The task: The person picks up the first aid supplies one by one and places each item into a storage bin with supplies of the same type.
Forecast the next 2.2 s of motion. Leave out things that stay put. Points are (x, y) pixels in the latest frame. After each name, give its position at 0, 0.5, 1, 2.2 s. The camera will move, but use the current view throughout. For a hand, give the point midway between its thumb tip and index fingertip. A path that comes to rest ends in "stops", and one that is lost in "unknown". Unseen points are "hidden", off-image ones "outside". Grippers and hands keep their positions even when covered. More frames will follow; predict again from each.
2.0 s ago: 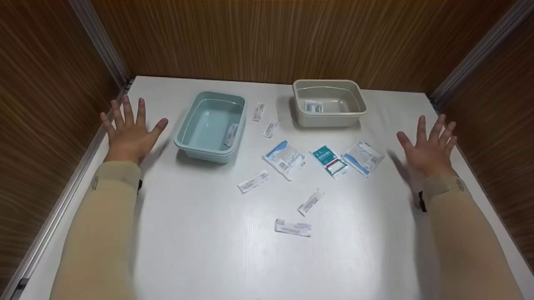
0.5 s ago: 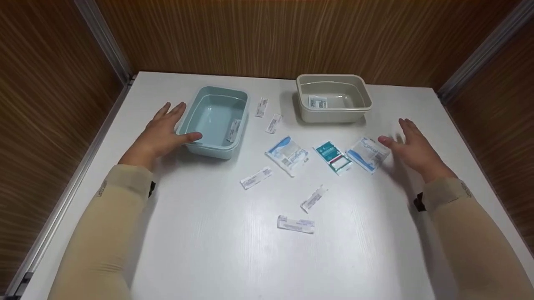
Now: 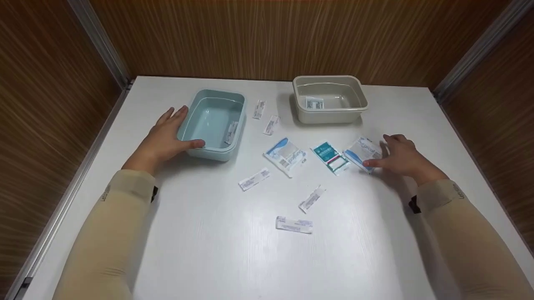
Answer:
white and blue gauze packet: (363, 154) (363, 154) (364, 153) (358, 107)
right hand: (378, 147) (375, 156) (376, 156) (368, 115)

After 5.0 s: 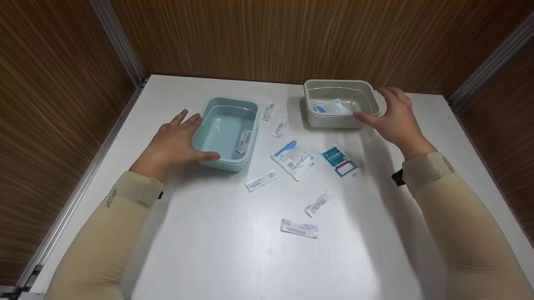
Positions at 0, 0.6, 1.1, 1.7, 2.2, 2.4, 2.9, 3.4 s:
teal and white packet: (340, 162) (340, 162) (340, 162) (338, 161) (339, 161) (340, 161) (348, 140) (351, 107)
right hand: (370, 98) (370, 118) (360, 141) (349, 163) (353, 167) (353, 166) (361, 147) (362, 117)

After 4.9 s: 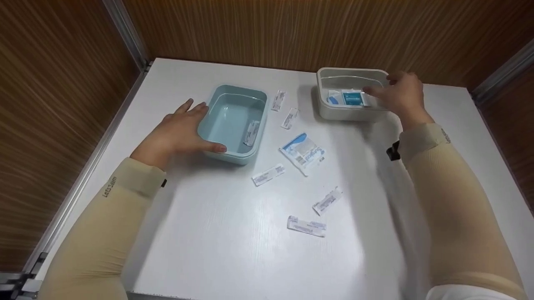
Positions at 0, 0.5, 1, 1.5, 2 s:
white and blue gauze packet: (302, 153) (302, 153) (302, 153) (301, 152) (310, 145)
right hand: (381, 81) (360, 96) (328, 130) (315, 158) (324, 152)

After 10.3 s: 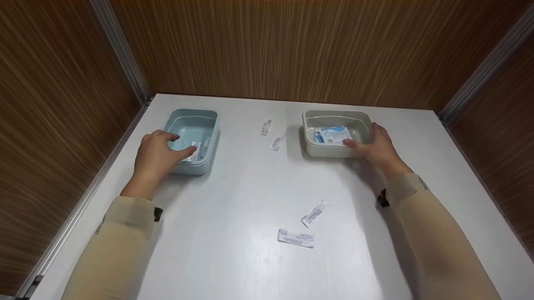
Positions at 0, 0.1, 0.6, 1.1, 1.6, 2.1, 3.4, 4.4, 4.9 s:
wide white wrapped adhesive bandage: (295, 238) (295, 238) (295, 238) (295, 238) (295, 238) (295, 238) (297, 240) (270, 191) (243, 152)
left hand: (192, 141) (194, 141) (233, 155) (273, 198) (284, 223) (285, 231) (288, 237) (261, 191) (235, 158)

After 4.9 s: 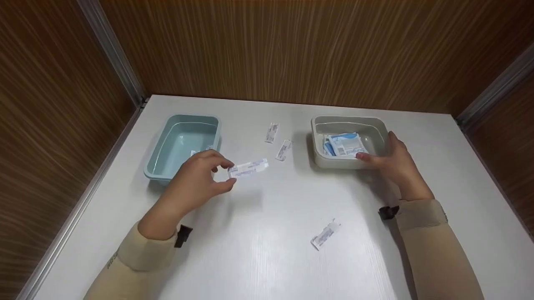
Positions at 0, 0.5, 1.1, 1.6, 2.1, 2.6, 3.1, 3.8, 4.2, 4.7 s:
wide white wrapped adhesive bandage: (248, 168) (206, 143) (196, 158) stops
left hand: (239, 174) (200, 151) (189, 146) (231, 149) (296, 196) (327, 224) (331, 227) stops

